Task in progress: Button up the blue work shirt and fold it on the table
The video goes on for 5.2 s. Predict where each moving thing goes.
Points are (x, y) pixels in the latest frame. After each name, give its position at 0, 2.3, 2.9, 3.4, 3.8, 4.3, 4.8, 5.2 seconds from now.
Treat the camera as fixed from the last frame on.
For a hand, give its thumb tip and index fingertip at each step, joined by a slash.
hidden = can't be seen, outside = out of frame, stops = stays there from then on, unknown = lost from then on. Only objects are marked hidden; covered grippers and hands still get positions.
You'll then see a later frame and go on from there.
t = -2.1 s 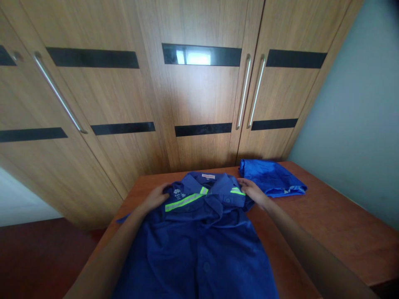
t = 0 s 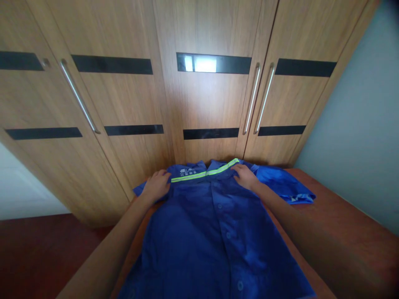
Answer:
blue work shirt with reflective stripes: (212, 228) (215, 217) (218, 236) (216, 228) (216, 227) (217, 226) (212, 227) (212, 223)
left hand: (169, 183)/(172, 176) (121, 264)/(124, 254) (149, 256)/(151, 245) (178, 187)/(179, 182) (171, 187)/(176, 181) (176, 190)/(175, 183) (183, 201)/(184, 189) (184, 202)/(185, 190)
right hand: (231, 171)/(232, 165) (313, 213)/(302, 202) (294, 264)/(279, 246) outside/(165, 292) unknown

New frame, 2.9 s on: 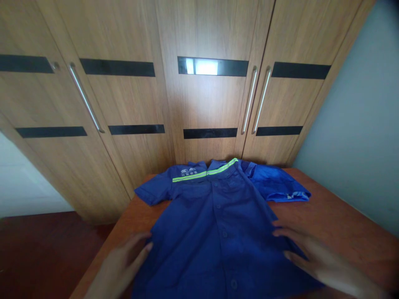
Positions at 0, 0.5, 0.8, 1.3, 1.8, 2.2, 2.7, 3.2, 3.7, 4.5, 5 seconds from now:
blue work shirt with reflective stripes: (215, 228) (214, 222) (214, 223) (215, 221) (210, 223) (211, 219) (213, 223) (213, 223) (214, 224) (216, 230) (216, 230)
left hand: (150, 244)/(152, 236) (178, 184)/(180, 180) (171, 184)/(176, 178) (176, 187)/(176, 181) (183, 197)/(184, 186) (183, 198)/(185, 187) (184, 200)/(185, 189) (178, 204)/(180, 192) (159, 224)/(157, 211) unknown
right hand: (285, 254)/(273, 238) (160, 287)/(165, 280) unknown

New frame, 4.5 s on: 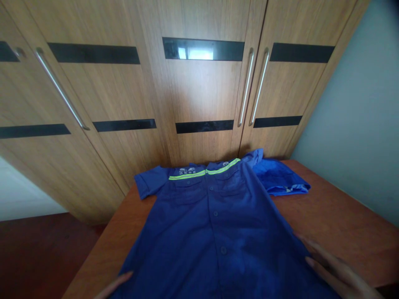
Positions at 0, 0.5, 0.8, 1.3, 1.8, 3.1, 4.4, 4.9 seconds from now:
blue work shirt with reflective stripes: (213, 228) (213, 228) (211, 227) (210, 197) (208, 192) (199, 226) (200, 228) hidden
right hand: (310, 263)/(297, 238) (317, 280)/(296, 267) (310, 244)/(296, 239) (267, 185)/(261, 189) (268, 182)/(266, 185) (261, 217)/(257, 213) (272, 219)/(273, 220) (261, 205)/(259, 196)

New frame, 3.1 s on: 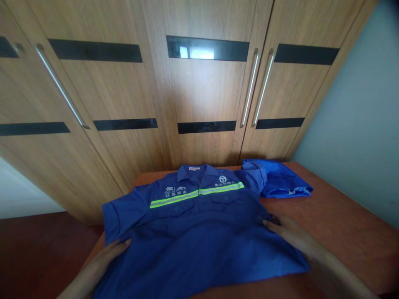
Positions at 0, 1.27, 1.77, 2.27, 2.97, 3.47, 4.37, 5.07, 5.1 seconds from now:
left hand: (131, 236)/(137, 227) (124, 266)/(131, 259) unknown
right hand: (264, 221)/(260, 216) (276, 223)/(276, 224) (264, 208)/(262, 198) (263, 211)/(261, 201) (263, 207)/(261, 203) unknown

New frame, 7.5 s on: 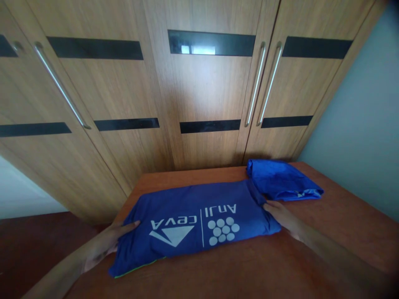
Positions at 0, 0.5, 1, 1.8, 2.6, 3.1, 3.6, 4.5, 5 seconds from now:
blue work shirt with reflective stripes: (196, 221) (193, 225) (195, 228) (195, 226) (204, 223) (217, 204) (218, 208) (274, 171) (274, 174)
left hand: (140, 221)/(142, 221) (124, 238)/(133, 236) (124, 244)/(121, 240) (166, 256)/(169, 227) (221, 224)/(220, 204) (218, 228)/(221, 208) unknown
right hand: (259, 204)/(255, 207) (256, 204)/(255, 204) (258, 209)/(258, 209) (249, 227)/(246, 209) (249, 212)/(247, 204) (224, 226)/(213, 201) (216, 233)/(214, 212) (296, 166)/(298, 155) (290, 174)/(291, 169)

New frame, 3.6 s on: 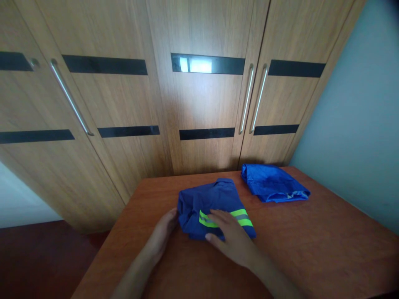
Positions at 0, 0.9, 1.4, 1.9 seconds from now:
blue work shirt with reflective stripes: (215, 209) (264, 174) (267, 178) (269, 181)
right hand: (212, 232)/(211, 213) (283, 170)/(285, 160) (281, 178)/(282, 173) (272, 179)/(269, 174)

